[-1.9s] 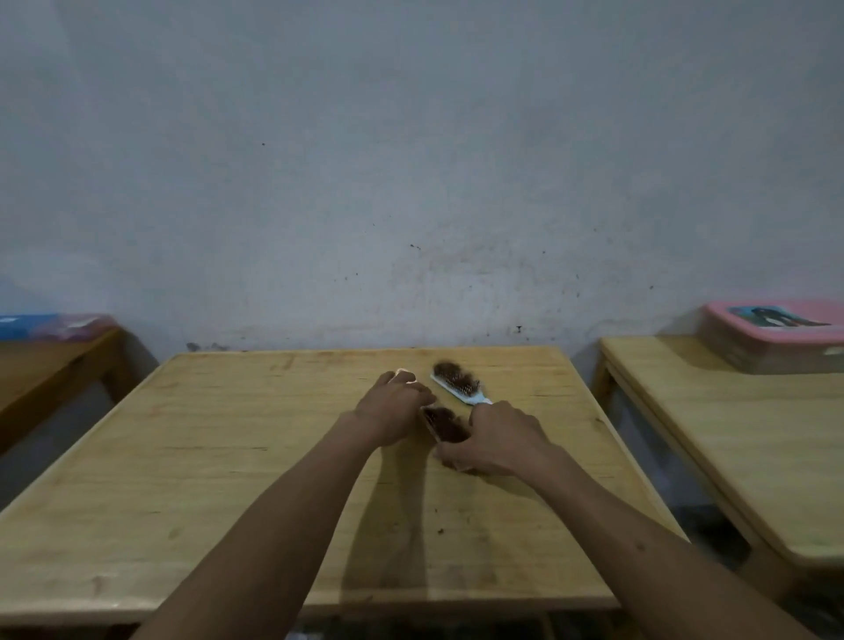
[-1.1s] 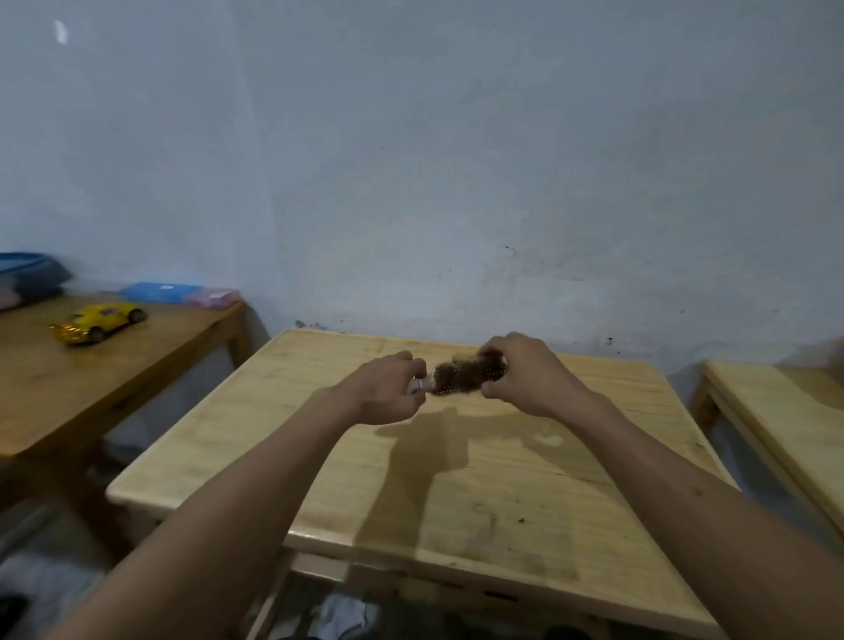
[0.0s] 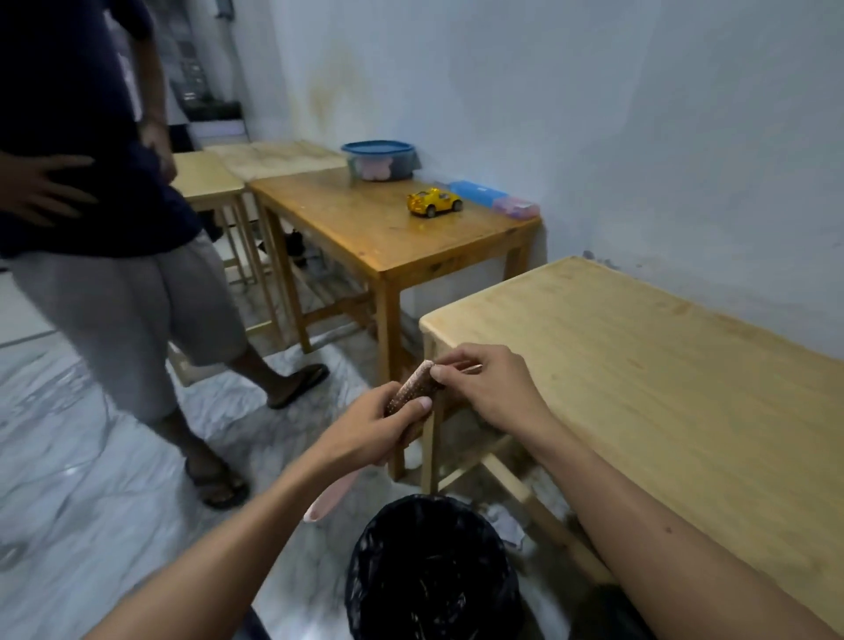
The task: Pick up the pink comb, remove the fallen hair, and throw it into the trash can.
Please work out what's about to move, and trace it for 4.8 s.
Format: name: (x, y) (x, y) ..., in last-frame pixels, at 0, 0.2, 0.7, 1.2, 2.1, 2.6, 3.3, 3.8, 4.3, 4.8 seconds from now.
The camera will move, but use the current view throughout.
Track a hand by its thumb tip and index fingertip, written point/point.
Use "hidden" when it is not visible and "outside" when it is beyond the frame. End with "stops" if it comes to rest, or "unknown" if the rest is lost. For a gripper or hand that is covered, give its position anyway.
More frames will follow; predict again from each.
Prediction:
pink hairbrush: (389, 413) (382, 449) (379, 500) (393, 509) (389, 520) (377, 508) (367, 499) (391, 501) (370, 498) (383, 492)
clump of brown hair: (415, 389) (405, 430) (409, 490) (415, 502) (420, 502) (422, 503) (413, 498) (423, 493) (407, 497) (412, 494)
left hand: (430, 398)/(417, 413) (424, 436)/(410, 454) (408, 500)/(383, 508) (420, 510)/(397, 510) (415, 528)/(410, 509) (394, 518)/(382, 509) (371, 505)/(370, 506) (400, 504)/(387, 517) (374, 502)/(361, 520) (389, 495)/(377, 513)
right hand: (434, 369)/(432, 364) (423, 410)/(419, 411) (443, 468)/(437, 477) (431, 491)/(435, 479) (437, 504)/(437, 502) (458, 515)/(453, 510) (461, 513)/(458, 513) (440, 491)/(435, 495) (445, 508)/(440, 502) (419, 506)/(420, 512)

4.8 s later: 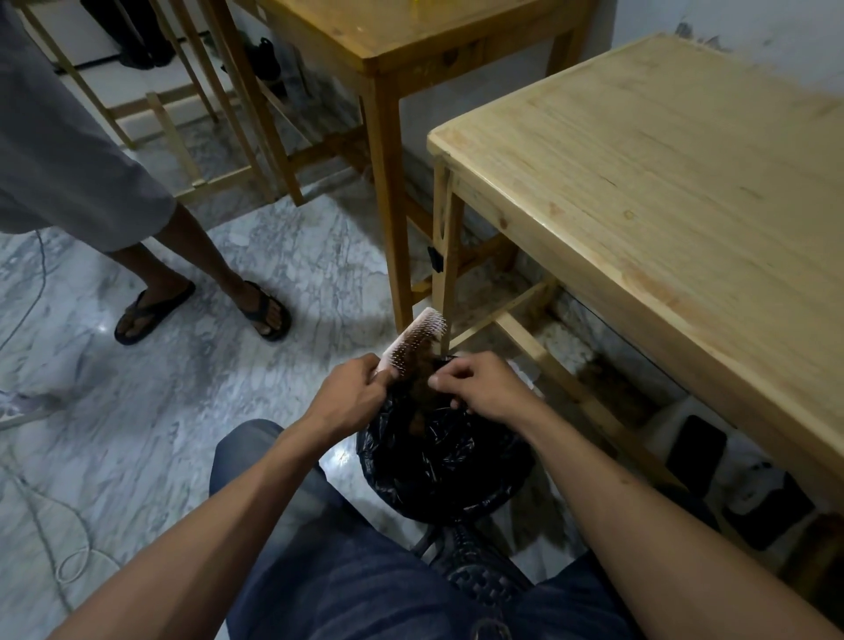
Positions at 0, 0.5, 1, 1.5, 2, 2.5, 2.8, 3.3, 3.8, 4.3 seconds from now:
pink hairbrush: (386, 364) (384, 361) (378, 354) (399, 355) (412, 376) (405, 356) (401, 357) (396, 364) (381, 381) (390, 372)
clump of brown hair: (421, 366) (424, 364) (408, 334) (428, 354) (449, 380) (435, 365) (437, 371) (420, 352) (413, 369) (438, 370)
left hand: (394, 365)/(380, 386) (394, 360)/(388, 378) (388, 352)/(382, 372) (407, 355)/(401, 373) (421, 375)/(416, 391) (414, 354)/(407, 368) (409, 356)/(402, 371) (403, 362)/(399, 374) (383, 380)/(374, 395) (395, 371)/(390, 384)
right hand: (430, 377)/(431, 383) (448, 403)/(449, 373) (480, 408)/(481, 411) (466, 416)/(475, 375) (458, 398)/(459, 396) (453, 393)/(461, 362) (452, 389)/(453, 393) (448, 376)/(453, 350) (475, 359)/(466, 367) (474, 401)/(473, 393)

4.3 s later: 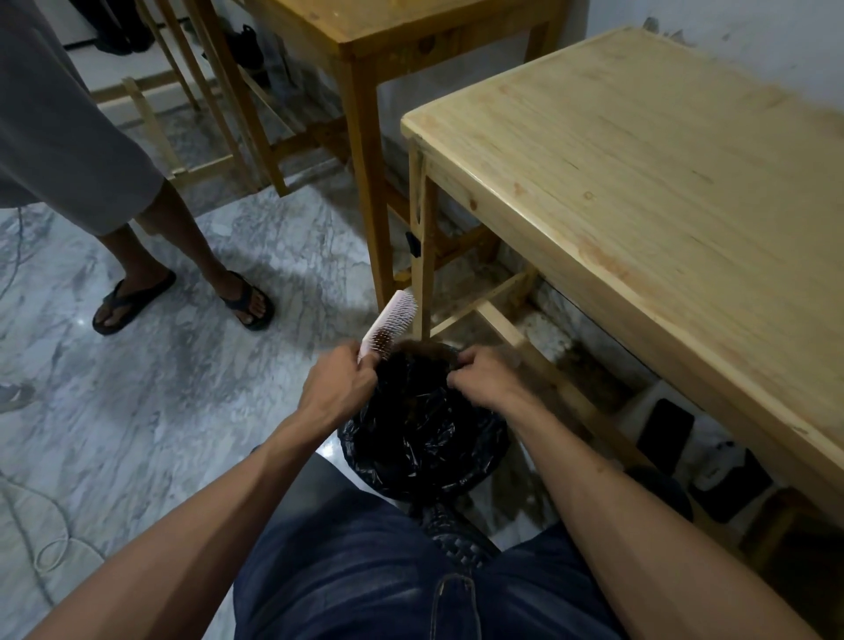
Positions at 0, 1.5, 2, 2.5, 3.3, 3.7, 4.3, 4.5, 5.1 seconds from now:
pink hairbrush: (368, 351) (363, 359) (381, 358) (352, 351) (347, 354) (347, 357) (364, 355) (351, 358) (360, 355)
clump of brown hair: (414, 350) (420, 367) (416, 360) (425, 378) (419, 380) (421, 406) (413, 390) (430, 403) (422, 431)
left hand: (372, 350)/(367, 363) (361, 372)/(366, 367) (380, 375)/(383, 362) (353, 366)/(359, 358) (345, 367)/(351, 359) (342, 371)/(346, 365) (359, 366)/(363, 351) (343, 372)/(345, 361) (353, 375)/(355, 365)
right hand: (449, 379)/(449, 372) (443, 343)/(437, 349) (411, 363)/(415, 338) (446, 353)/(443, 363) (426, 348)/(422, 349) (426, 382)/(421, 380) (419, 348)/(415, 346) (432, 342)/(424, 339) (431, 372)/(419, 352)

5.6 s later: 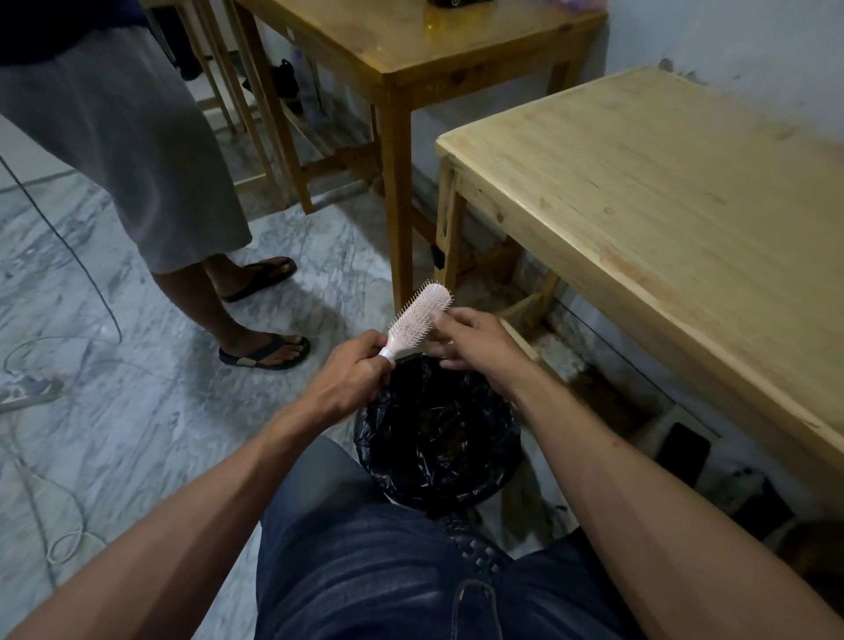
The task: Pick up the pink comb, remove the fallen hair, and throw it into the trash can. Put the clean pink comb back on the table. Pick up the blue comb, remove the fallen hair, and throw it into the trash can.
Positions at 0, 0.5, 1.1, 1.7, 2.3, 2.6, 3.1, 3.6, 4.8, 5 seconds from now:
pink hairbrush: (393, 347) (384, 290) (548, 111) (761, 123) (736, 142) (736, 140) (728, 146) stops
light blue hairbrush: hidden hidden outside outside outside outside outside outside (581, 181) (460, 237)
clump of brown hair: hidden hidden outside outside outside outside outside outside (631, 124) (504, 188)
left hand: (388, 364)/(395, 357) (387, 305)/(386, 292) (535, 140)/(532, 123) (742, 136)/(724, 141) (718, 153)/(698, 167) (735, 152)/(701, 144) outside outside (631, 150)/(607, 191) (497, 214)/(474, 255)
right hand: (432, 313)/(431, 318) (435, 245)/(427, 259) (626, 54)/(621, 65) (827, 101)/(819, 110) (790, 124)/(775, 150) (797, 121)/(780, 148) outside outside (682, 94)/(682, 97) (542, 172)/(545, 171)

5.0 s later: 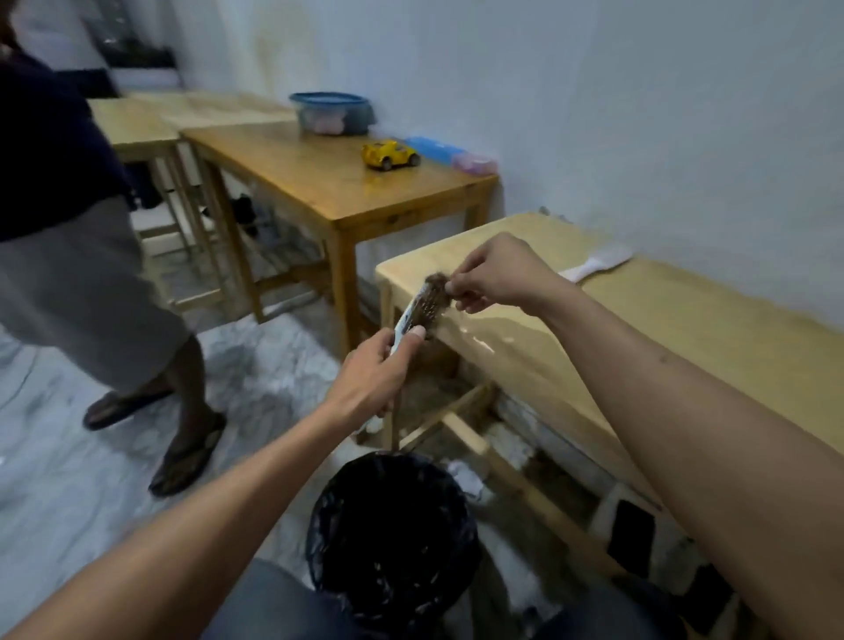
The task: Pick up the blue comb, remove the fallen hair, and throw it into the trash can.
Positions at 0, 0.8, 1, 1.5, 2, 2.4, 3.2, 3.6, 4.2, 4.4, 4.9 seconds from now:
light blue hairbrush: (396, 343) (310, 459) (331, 451) (307, 448) (315, 441) (314, 451) (312, 453) (341, 454) (307, 432) (328, 442) (338, 458)
clump of brown hair: (429, 303) (342, 432) (367, 431) (351, 430) (356, 431) (346, 433) (343, 439) (381, 444) (318, 406) (350, 421) (369, 434)
left hand: (422, 325)/(409, 357) (331, 448)/(313, 465) (350, 446)/(326, 452) (326, 445)/(298, 452) (332, 439)/(306, 443) (337, 448)/(311, 452) (331, 446)/(307, 464) (361, 447)/(339, 454) (316, 439)/(318, 444) (329, 451)/(330, 459) (340, 465)/(338, 465)
right hand: (454, 292)/(457, 291) (424, 421)/(421, 429) (391, 426)/(403, 422) (418, 431)/(417, 441) (394, 451)/(393, 454) (410, 475)/(398, 455) (412, 417)/(417, 430) (405, 443)/(402, 427) (436, 469)/(438, 474) (420, 476)/(413, 458) (390, 433)/(393, 441)

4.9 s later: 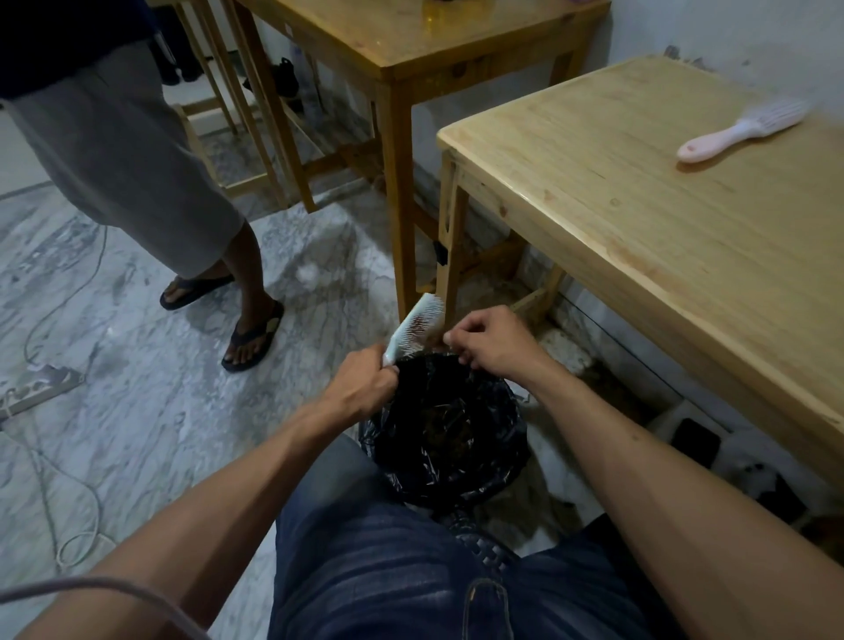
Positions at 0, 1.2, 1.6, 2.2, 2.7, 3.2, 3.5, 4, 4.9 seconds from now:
light blue hairbrush: (390, 356) (384, 348) (401, 346) (375, 345) (382, 344) (398, 347) (382, 345) (350, 347) (389, 332)
clump of brown hair: (423, 335) (477, 347) (447, 434) stops
left hand: (392, 365)/(390, 363) (383, 357)/(378, 355) (400, 356)/(396, 355) (372, 354)/(366, 351) (387, 352)/(382, 344) (397, 351)/(404, 347) (387, 350)/(385, 342) (350, 356)/(339, 348) (379, 343)/(377, 328)
right hand: (447, 335)/(450, 345) (475, 335)/(474, 340) (459, 350)/(471, 315) (473, 312)/(468, 313) (448, 350)/(443, 331) (439, 363)/(454, 314) (441, 336)/(435, 333) (471, 316)/(462, 310) (449, 342)/(471, 297)

